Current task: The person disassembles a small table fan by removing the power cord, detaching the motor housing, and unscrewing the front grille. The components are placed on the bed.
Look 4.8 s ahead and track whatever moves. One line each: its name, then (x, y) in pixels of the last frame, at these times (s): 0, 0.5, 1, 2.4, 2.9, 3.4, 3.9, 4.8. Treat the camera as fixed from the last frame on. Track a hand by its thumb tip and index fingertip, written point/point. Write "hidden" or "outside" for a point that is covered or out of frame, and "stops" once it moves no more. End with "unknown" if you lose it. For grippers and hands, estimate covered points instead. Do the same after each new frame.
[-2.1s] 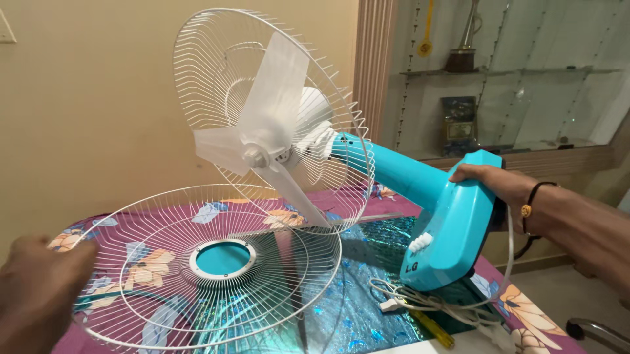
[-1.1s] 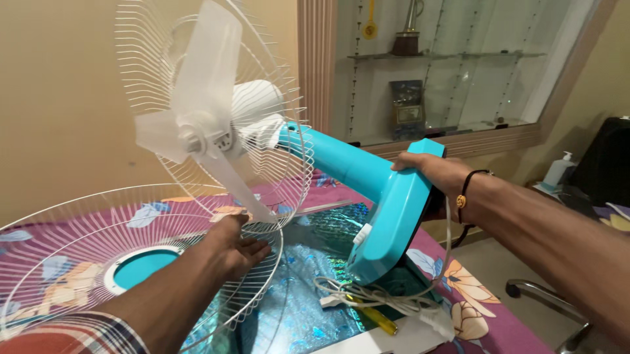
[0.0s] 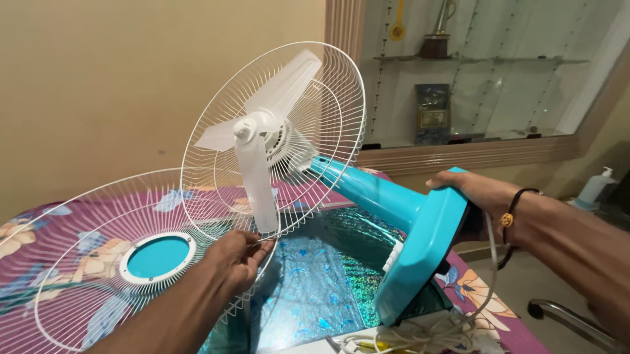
turquoise table fan: (320, 168) (288, 193) (286, 196) (286, 191) (285, 189) (291, 186) (303, 189) (306, 193)
white wire front grille with turquoise cap: (157, 258) (116, 286) (106, 306) (108, 308) (110, 301) (107, 305) (111, 300) (129, 279)
left hand: (253, 238)/(262, 242) (216, 267)/(223, 269) (222, 283)/(231, 286) (245, 269)/(244, 275) (240, 258)/(242, 268) (259, 251)/(226, 269) (261, 259)/(240, 266) (249, 331)/(245, 318)
right hand: (429, 183)/(432, 202) (414, 180)/(420, 202) (410, 171)/(427, 186) (409, 203)/(435, 164) (345, 205)/(342, 155) (304, 187)/(332, 172) (333, 217)/(342, 189) (336, 220)/(343, 186)

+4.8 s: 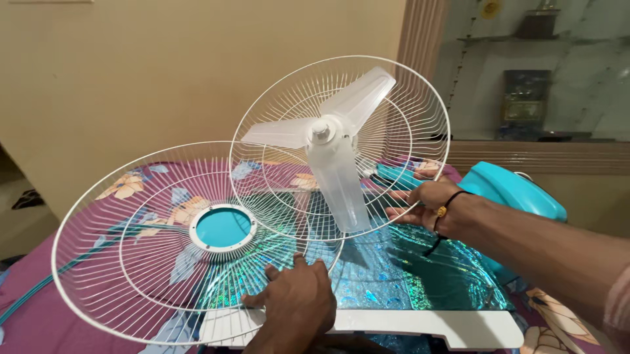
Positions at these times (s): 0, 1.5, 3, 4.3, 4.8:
turquoise table fan: (380, 173) (395, 180) (379, 175) (384, 180) (381, 182)
white wire front grille with turquoise cap: (223, 228) (138, 223) (234, 186) (292, 168) (313, 193)
left hand: (322, 292)/(317, 280) (215, 240)/(215, 240) (298, 265)/(297, 257) (337, 270)/(341, 258) (359, 319)/(359, 302)
right hand: (409, 203)/(418, 170) (424, 205)/(431, 194) (417, 170)/(413, 174) (486, 201)/(483, 190) (467, 187)/(462, 198)

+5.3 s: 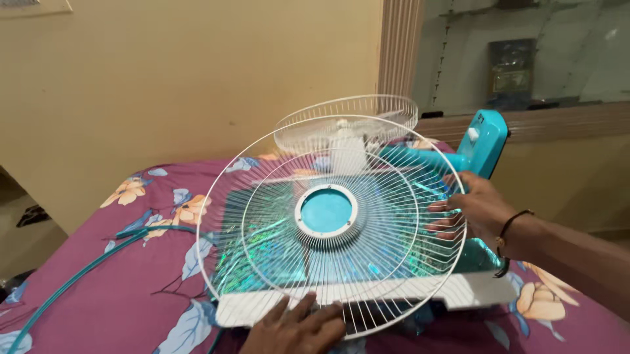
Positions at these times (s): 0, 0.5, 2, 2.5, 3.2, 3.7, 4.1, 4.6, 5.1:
white wire front grille with turquoise cap: (326, 210) (321, 220) (318, 221) (314, 225) (317, 227) (328, 220) (326, 223) (332, 232) (331, 229)
yellow screwdriver: hidden outside outside (461, 284) (432, 199) (387, 194) (368, 202) (379, 194) (355, 205)
left hand: (335, 333)/(333, 319) (277, 311)/(278, 288) (352, 248)/(331, 224) (340, 272)/(332, 237) (329, 287)/(300, 247) (350, 279)/(317, 242) (337, 250)/(314, 244) (332, 261)/(310, 239) (338, 264)/(317, 246)
right hand: (445, 199)/(445, 180) (469, 241)/(463, 251) (481, 346)/(476, 343) (497, 252)/(489, 252) (474, 166)/(485, 173) (404, 172)/(406, 174) (384, 181)/(382, 181) (400, 174)/(399, 170) (371, 184)/(367, 180)

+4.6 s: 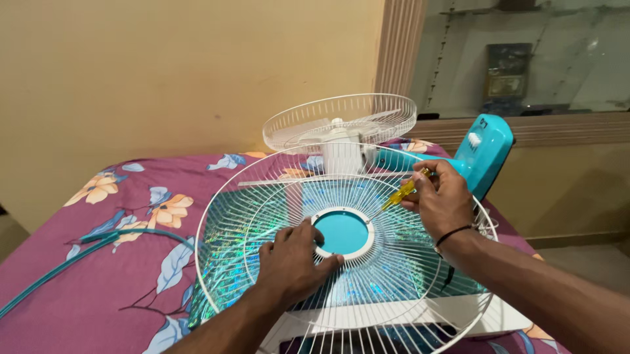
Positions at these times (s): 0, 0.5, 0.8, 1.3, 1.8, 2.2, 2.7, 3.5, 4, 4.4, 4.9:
white wire front grille with turquoise cap: (342, 233) (340, 229) (345, 229) (348, 231) (351, 226) (352, 225) (352, 226) (353, 225) stops
yellow screwdriver: (399, 196) (374, 206) (366, 206) (371, 212) (369, 213) (369, 212) (364, 211) (347, 209) (356, 207) (375, 218) (370, 212)
left hand: (342, 264)/(317, 239) (348, 267)/(323, 246) (352, 264)/(328, 241) (359, 264)/(313, 221) (361, 260)/(314, 213) (362, 261)/(316, 215) (363, 262)/(315, 215) (363, 259)/(318, 213) (363, 259)/(318, 213) (364, 256)/(318, 210) (363, 256)/(321, 215)
right hand: (415, 173)/(414, 169) (387, 183)/(383, 179) (379, 185)/(372, 182) (377, 190)/(373, 185) (376, 194)/(371, 191) (372, 194)/(369, 192) (368, 192)/(364, 188) (334, 194)/(342, 187) (347, 189)/(361, 190) (380, 212)/(383, 208) (369, 208)/(373, 204)

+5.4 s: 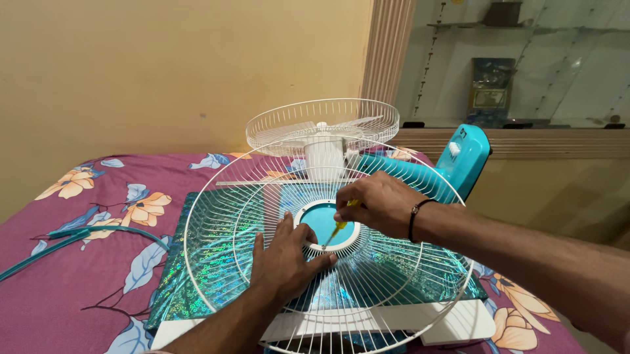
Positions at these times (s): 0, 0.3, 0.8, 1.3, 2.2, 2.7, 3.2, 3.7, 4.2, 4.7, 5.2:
yellow screwdriver: (340, 225) (338, 223) (341, 223) (332, 218) (328, 221) (334, 226) (331, 225) (330, 222) (334, 222) (350, 218) (346, 224)
right hand: (336, 217)/(341, 216) (334, 214)/(342, 213) (337, 215)/(342, 214) (333, 223)/(330, 217) (328, 222)/(334, 218) (336, 224)/(351, 222) (334, 223)/(352, 217) (333, 225)/(342, 214) (342, 225)/(346, 213) (354, 217)/(358, 216) (346, 211)/(353, 221)

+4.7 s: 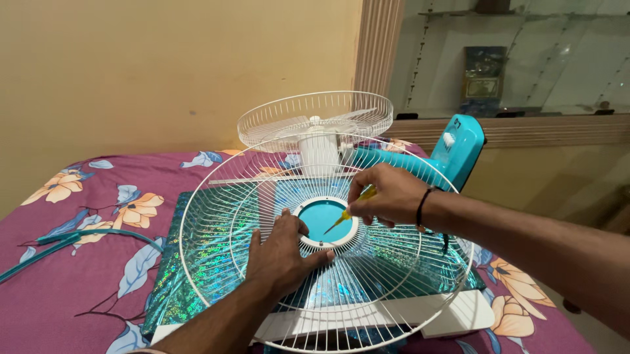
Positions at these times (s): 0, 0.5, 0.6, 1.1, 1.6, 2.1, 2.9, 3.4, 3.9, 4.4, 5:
yellow screwdriver: (348, 213) (344, 219) (343, 217) (339, 218) (325, 217) (324, 214) (329, 219) (328, 213) (332, 218) (332, 213) (345, 211)
right hand: (351, 212)/(356, 211) (344, 206)/(350, 216) (344, 205)/(351, 215) (338, 211)/(345, 207) (319, 213)/(328, 210) (326, 217)/(322, 215) (330, 216)/(330, 218) (335, 208)/(325, 214) (331, 217)/(329, 200) (335, 216)/(338, 208) (353, 200)/(356, 205)

